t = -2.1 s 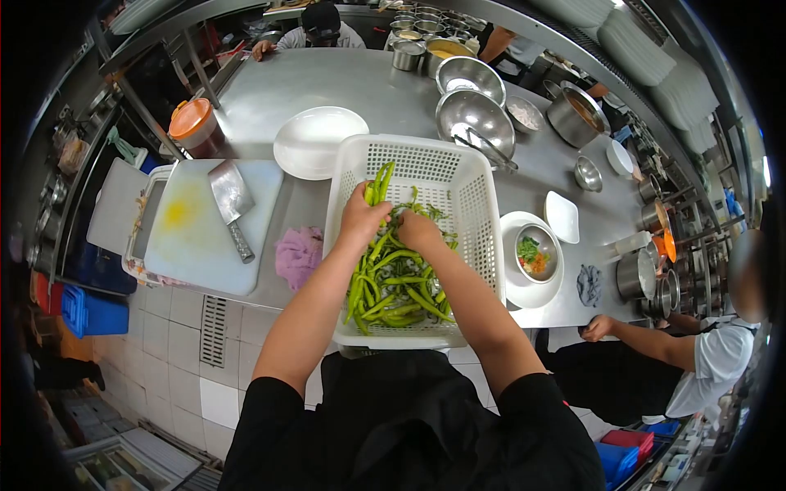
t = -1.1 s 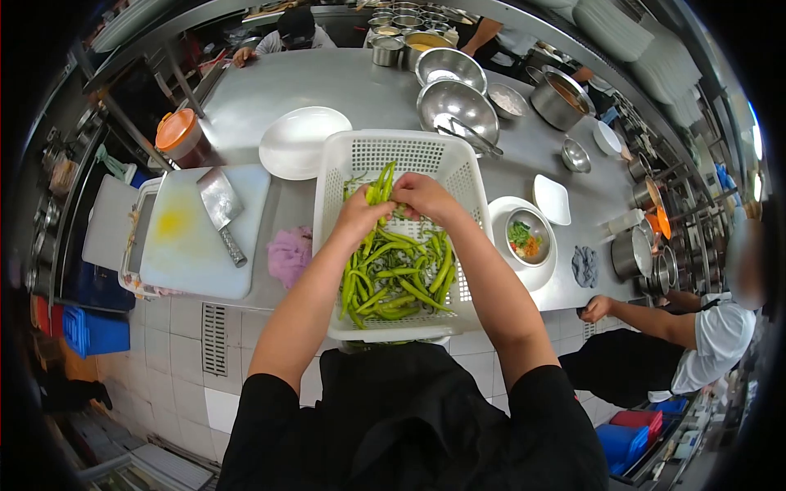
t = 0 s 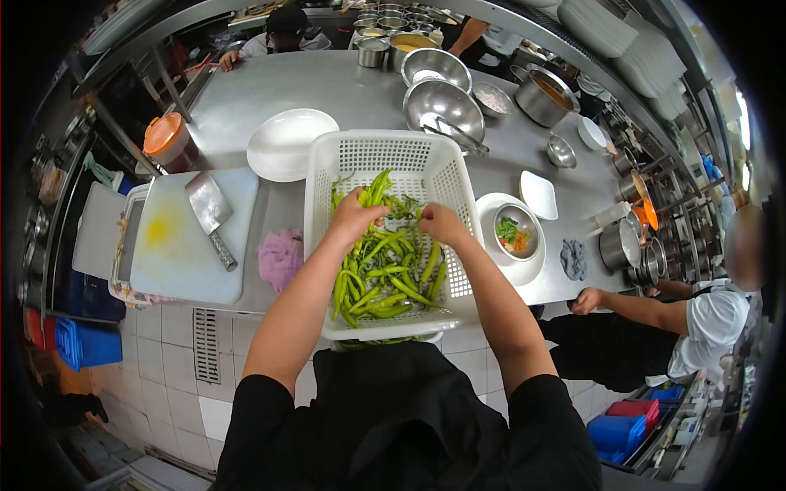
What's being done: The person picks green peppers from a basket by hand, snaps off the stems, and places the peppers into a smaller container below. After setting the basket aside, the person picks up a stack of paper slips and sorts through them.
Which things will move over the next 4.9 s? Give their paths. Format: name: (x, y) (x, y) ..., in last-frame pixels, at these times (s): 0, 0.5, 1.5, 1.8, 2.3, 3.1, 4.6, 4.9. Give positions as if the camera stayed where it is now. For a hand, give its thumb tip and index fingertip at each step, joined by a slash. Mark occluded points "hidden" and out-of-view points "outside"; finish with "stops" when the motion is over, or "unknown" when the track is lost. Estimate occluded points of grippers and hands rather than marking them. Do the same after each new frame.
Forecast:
bunch of green peppers: (373, 193) (375, 188) (360, 184) (368, 188) (367, 189) (365, 189) (307, 336) (354, 374)
left hand: (387, 206)/(381, 194) (394, 196)/(385, 181) (379, 189)/(372, 177) (386, 198)/(378, 179) (385, 200)/(378, 182) (383, 198)/(374, 186) (320, 363)/(320, 318) (360, 380)/(355, 366)
right hand: (418, 223)/(424, 218) (394, 203)/(400, 194) (427, 225)/(429, 220) (415, 209)/(418, 201) (393, 192)/(385, 194) (409, 225)/(417, 219) (449, 259)/(452, 255) (483, 356)/(485, 353)

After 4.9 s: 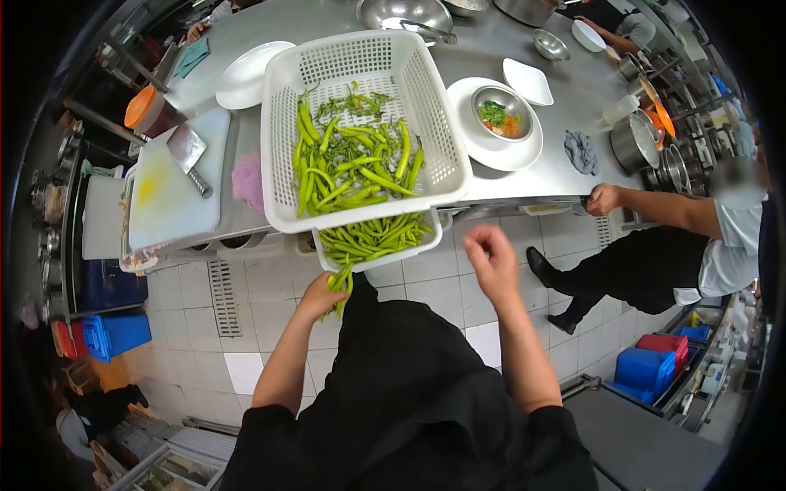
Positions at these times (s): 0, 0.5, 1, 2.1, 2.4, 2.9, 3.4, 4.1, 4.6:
bunch of green peppers: hidden hidden hidden hidden (386, 137) (389, 134) (413, 134) (389, 125) (383, 113)
left hand: (346, 292)/(342, 278) (345, 208)/(338, 205) (350, 193)/(344, 188) (417, 172)/(399, 159) (387, 145)/(372, 138) (386, 146)/(375, 139) (414, 158)/(402, 141) (385, 141)/(389, 136) (394, 122)/(392, 128)
right hand: (466, 239)/(470, 236) (497, 357)/(499, 356) (493, 336)/(495, 337) (462, 149)/(454, 145) (460, 152)/(451, 150) (454, 145)/(447, 143) (448, 145)/(443, 143) (452, 149)/(449, 143) (439, 141)/(436, 133)

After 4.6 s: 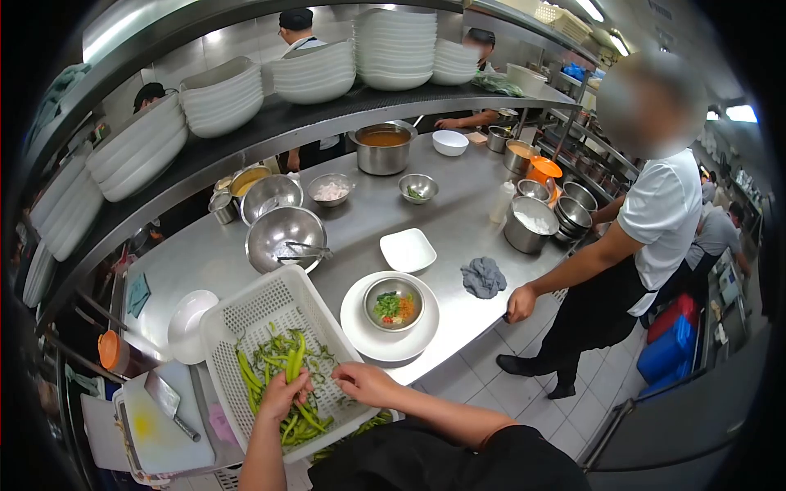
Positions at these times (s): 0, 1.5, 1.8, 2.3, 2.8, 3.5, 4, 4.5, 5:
bunch of green peppers: (295, 367) (305, 378) (311, 383) (311, 387) (268, 377) (252, 347) (266, 341) (224, 364) (243, 372)
left hand: (305, 372)/(306, 374) (317, 384)/(314, 379) (322, 391)/(312, 383) (321, 394)/(314, 386) (261, 357)/(269, 352) (260, 351)/(257, 347) (274, 347)/(268, 337) (233, 351)/(236, 355) (248, 355)/(255, 363)
right hand: (339, 380)/(337, 372) (311, 369)/(311, 372) (310, 364)/(314, 365) (314, 363)/(317, 369) (303, 384)/(304, 385) (318, 383)/(308, 370) (314, 380)/(311, 372) (284, 362)/(293, 358) (264, 379)/(267, 376)

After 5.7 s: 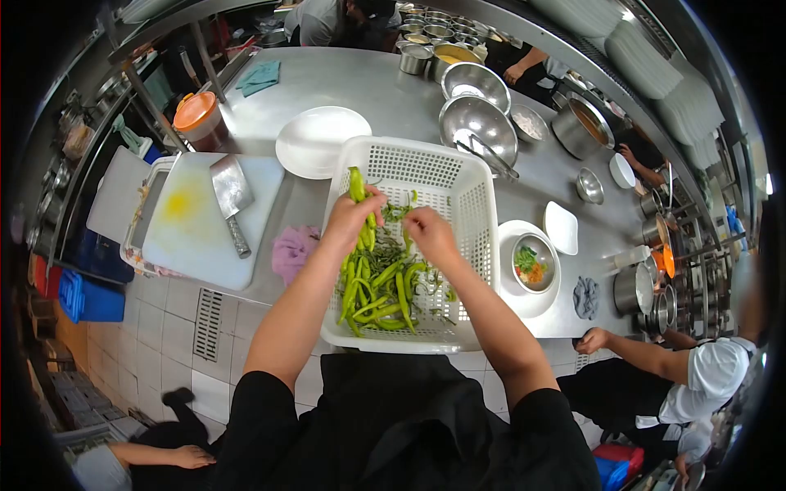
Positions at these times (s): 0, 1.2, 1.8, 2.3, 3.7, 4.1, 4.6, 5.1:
bunch of green peppers: (361, 203) (380, 211) (401, 222) (377, 217) (375, 207) (377, 208) (403, 223) (407, 229)
left hand: (384, 195)/(381, 195) (399, 219)/(398, 215) (413, 240)/(411, 223) (392, 206)/(392, 205) (391, 200)/(391, 193) (396, 203)/(393, 191) (420, 228)/(413, 207) (421, 242)/(421, 219)
right hand: (405, 226)/(405, 220) (420, 229)/(427, 240) (433, 210)/(438, 217) (415, 291)/(422, 286) (407, 267)/(399, 260) (436, 263)/(440, 247) (412, 249)/(425, 229) (433, 220)/(428, 223)

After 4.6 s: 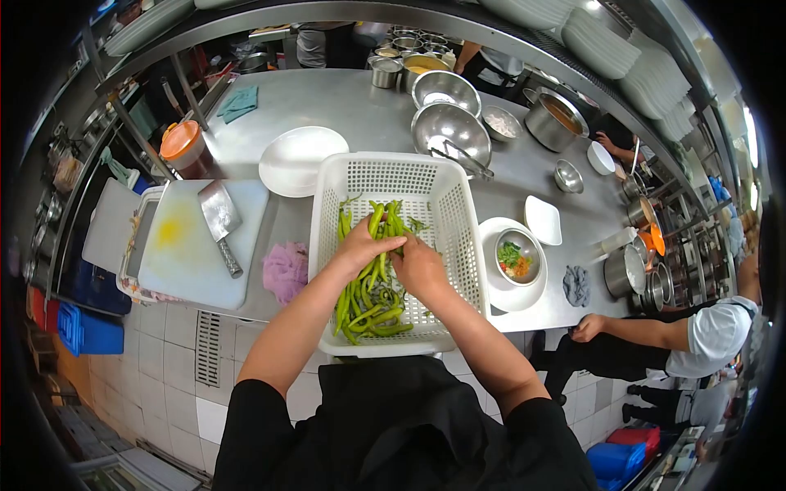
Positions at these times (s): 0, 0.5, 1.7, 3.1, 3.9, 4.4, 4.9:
bunch of green peppers: (383, 230) (386, 235) (324, 217) (369, 409) hidden hidden hidden
left hand: (399, 232)/(392, 214) (400, 245)/(399, 224) (334, 206)/(338, 199) (379, 402)/(369, 387) (385, 296)/(378, 284) (389, 312)/(383, 298) (367, 402)/(371, 400)
right hand: (394, 254)/(406, 234) (410, 223)/(406, 227) (386, 266)/(391, 262) (399, 429)/(393, 412) (485, 450)/(487, 450) (473, 426)/(476, 423) (515, 360)/(523, 352)

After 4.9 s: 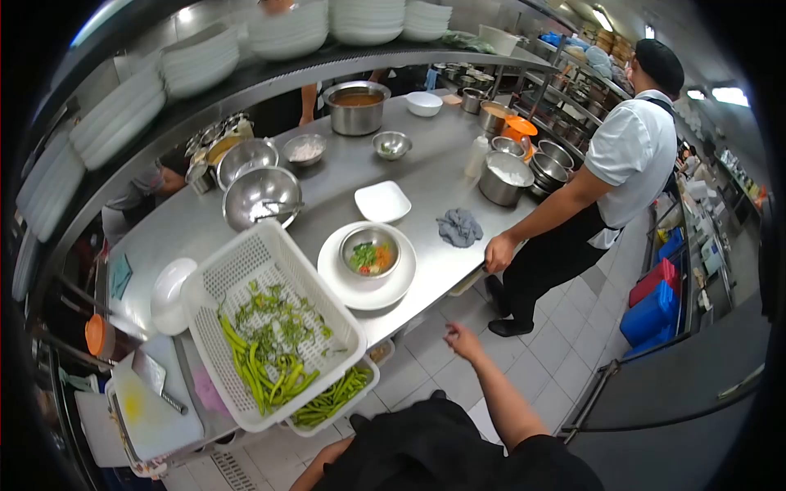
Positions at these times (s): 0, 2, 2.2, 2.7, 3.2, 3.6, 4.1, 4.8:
stack of white paper slips: hidden outside outside (374, 175) (386, 242) stops
left hand: (356, 447)/(362, 443) outside (216, 403)/(212, 394) (326, 161)/(349, 153) (364, 231)/(364, 227) (355, 234)/(372, 227) (352, 243)/(364, 233) (367, 253)/(359, 239)
right hand: (444, 333)/(448, 320) outside outside (377, 149)/(372, 148) (406, 244)/(397, 226) (400, 258)/(388, 218) (402, 231)/(394, 230) (396, 224)/(389, 227)

